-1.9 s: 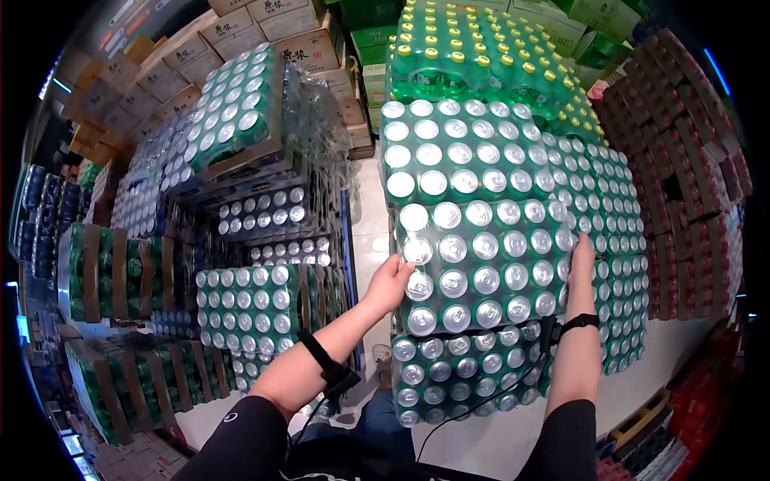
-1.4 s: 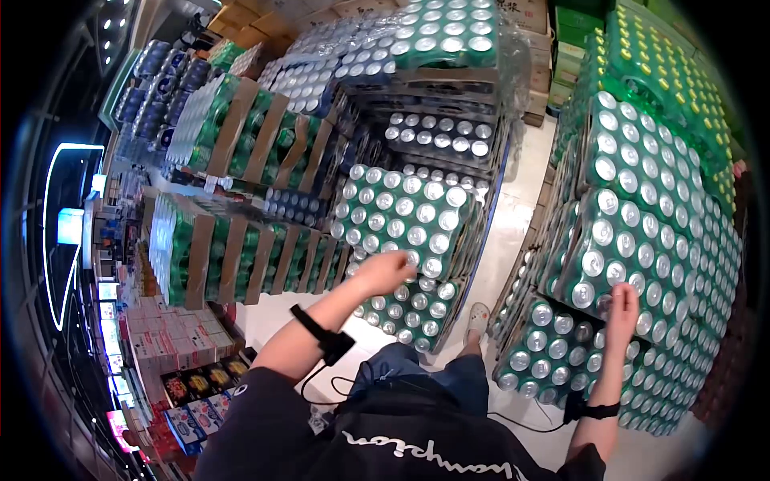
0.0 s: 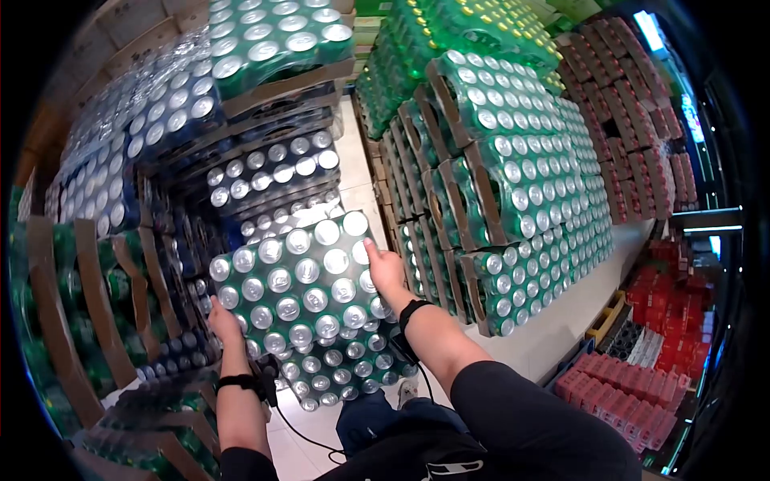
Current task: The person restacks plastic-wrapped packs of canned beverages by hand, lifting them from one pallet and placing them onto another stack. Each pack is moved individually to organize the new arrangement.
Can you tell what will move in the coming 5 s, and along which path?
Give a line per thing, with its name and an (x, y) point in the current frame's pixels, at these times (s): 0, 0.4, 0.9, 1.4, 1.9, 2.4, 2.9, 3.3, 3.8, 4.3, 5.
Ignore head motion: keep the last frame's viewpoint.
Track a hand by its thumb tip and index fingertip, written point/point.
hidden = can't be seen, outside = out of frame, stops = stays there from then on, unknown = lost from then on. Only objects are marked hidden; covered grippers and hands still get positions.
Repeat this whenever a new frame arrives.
shrink-wrapped pack of green cans: (298, 284) (306, 284) (475, 386) (628, 366) (655, 327) (663, 272) (656, 258) (646, 241) (614, 167) (580, 129) (574, 125)
left hand: (211, 295)/(226, 301) (212, 299)/(223, 298) (374, 411)/(381, 408) (630, 352)/(623, 352) (654, 298)/(647, 306) (660, 266)/(655, 274) (654, 300)/(649, 297) (648, 289)/(646, 287) (627, 215)/(629, 215) (604, 174)/(604, 174) (602, 154)/(600, 166)
right hand: (367, 241)/(373, 264) (372, 249)/(380, 272) (543, 346)/(530, 356) (642, 366)/(637, 374) (666, 335)/(665, 343) (674, 262)/(675, 268) (666, 218)/(666, 224) (652, 189)/(650, 193) (607, 114)/(604, 117) (564, 72)/(561, 79) (576, 91)/(570, 81)

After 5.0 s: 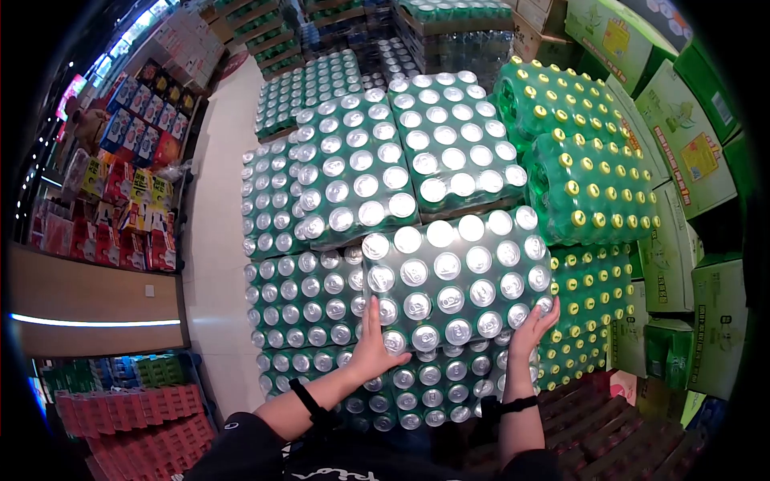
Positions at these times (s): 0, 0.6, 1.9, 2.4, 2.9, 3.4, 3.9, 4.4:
shrink-wrapped pack of green cans: (282, 106) (282, 106) (282, 106) (282, 106) (282, 106) (282, 106) (284, 103) (263, 103)
left hand: (410, 356)/(373, 301) (322, 385)/(322, 348) (133, 325)/(136, 320) (142, 184)/(147, 180) (206, 106)/(210, 103) (261, 77)/(264, 76) (289, 76)/(289, 81) (274, 67)/(274, 75)
right hand: (539, 308)/(558, 299) (517, 335)/(541, 322) (206, 350)/(217, 348) (186, 214)/(198, 211) (221, 134)/(223, 140) (261, 128)/(260, 137) (284, 115)/(283, 128) (260, 130)/(255, 136)

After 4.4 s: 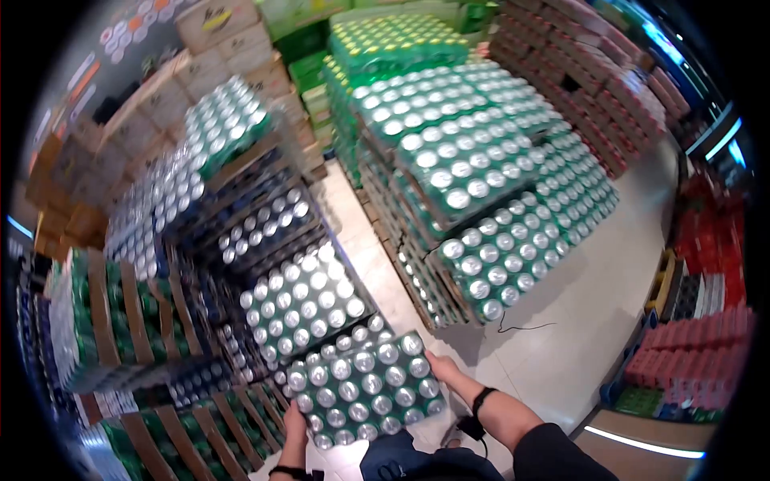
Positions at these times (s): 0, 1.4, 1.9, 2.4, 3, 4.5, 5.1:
shrink-wrapped pack of green cans: (366, 391) (697, 232) (675, 179) (647, 162) (576, 108) (540, 94) (547, 93)
left hand: (293, 400)/(303, 401) (682, 192)/(677, 201) (683, 190)/(680, 195) (669, 202)/(667, 205) (607, 135)/(611, 135) (596, 120)/(593, 124) (674, 271)/(672, 273)
right hand: (426, 351)/(429, 368) (719, 244)/(717, 247) (677, 148)/(676, 151) (631, 109)/(636, 116) (544, 62)/(549, 71) (524, 56)/(519, 53) (631, 196)/(625, 194)

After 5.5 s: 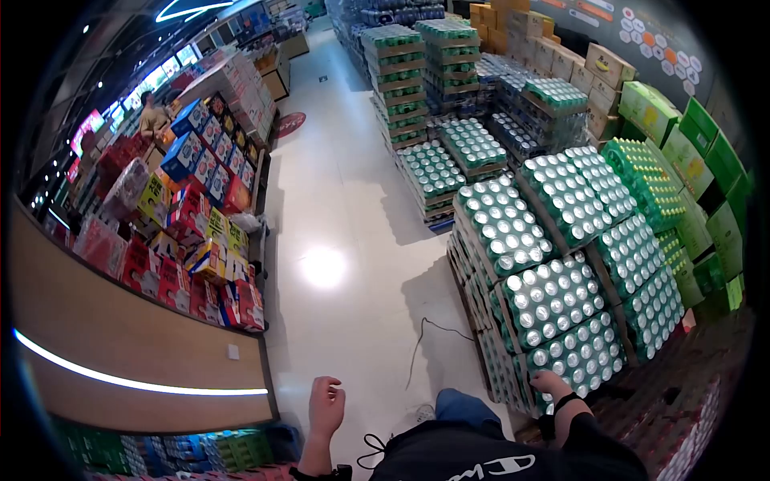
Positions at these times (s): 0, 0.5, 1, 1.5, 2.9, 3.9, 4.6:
shrink-wrapped pack of green cans: (472, 143) (472, 143) (472, 143) (472, 143) (469, 144) (456, 123) (413, 161)
left hand: (340, 391)/(339, 388) (336, 232)/(333, 231) (354, 131)/(352, 125) (413, 102)/(414, 101) (457, 125)/(455, 130) (434, 97)/(434, 102) (438, 114)/(432, 116)
right hand: (532, 383)/(534, 381) (499, 361)/(501, 369) (464, 212)/(468, 217) (465, 158)/(470, 165) (501, 155)/(491, 161) (474, 131)/(467, 140) (392, 203)/(386, 197)

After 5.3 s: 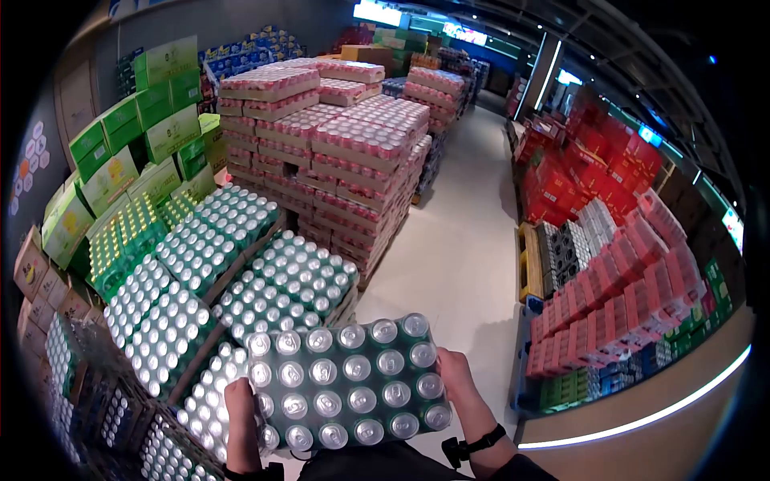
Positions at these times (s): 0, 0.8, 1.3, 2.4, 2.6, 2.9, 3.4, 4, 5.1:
shrink-wrapped pack of green cans: (346, 385) (308, 264) (307, 256) (252, 303) (249, 306) (249, 299) (250, 302) (259, 304) (259, 304)
left hand: (244, 379)/(249, 392) (251, 324)/(251, 325) (264, 300)/(274, 304) (296, 337)/(300, 332) (296, 335)/(305, 331) (267, 350)/(278, 364) (259, 339)/(271, 356) (318, 467)/(321, 472) unknown
right hand: (437, 349)/(432, 363) (346, 220)/(343, 228) (334, 211)/(335, 216) (212, 260)/(221, 263) (208, 263)/(212, 263) (260, 245)/(258, 243) (262, 262)/(266, 271) (285, 318)/(277, 314) unknown

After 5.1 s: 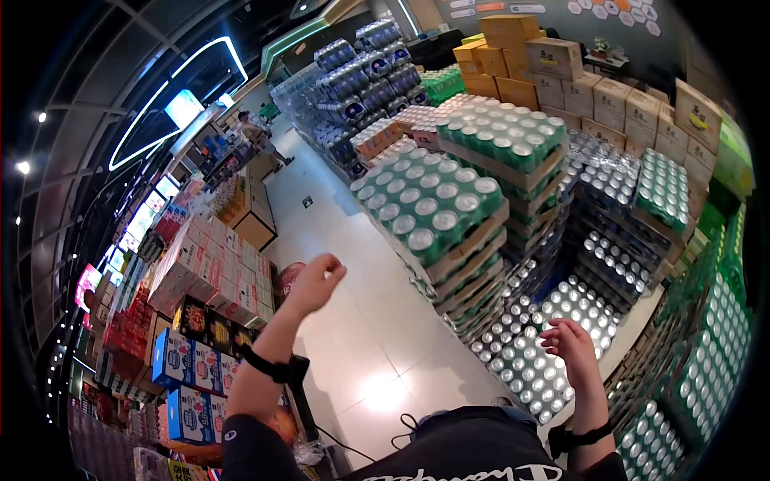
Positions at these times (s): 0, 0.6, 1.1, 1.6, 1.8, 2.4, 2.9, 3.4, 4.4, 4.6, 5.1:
shrink-wrapped pack of green cans: (430, 202) (418, 195) (422, 200) (434, 307) (456, 449) hidden hidden hidden hidden hidden hidden
left hand: (344, 270)/(338, 269) (378, 160)/(382, 167) (379, 160)/(385, 167) (403, 194)/(409, 207) (479, 325)/(479, 340) unknown
right hand: (563, 324)/(553, 323) (479, 218)/(468, 223) (478, 211)/(477, 220) (469, 426)/(467, 410) outside unknown

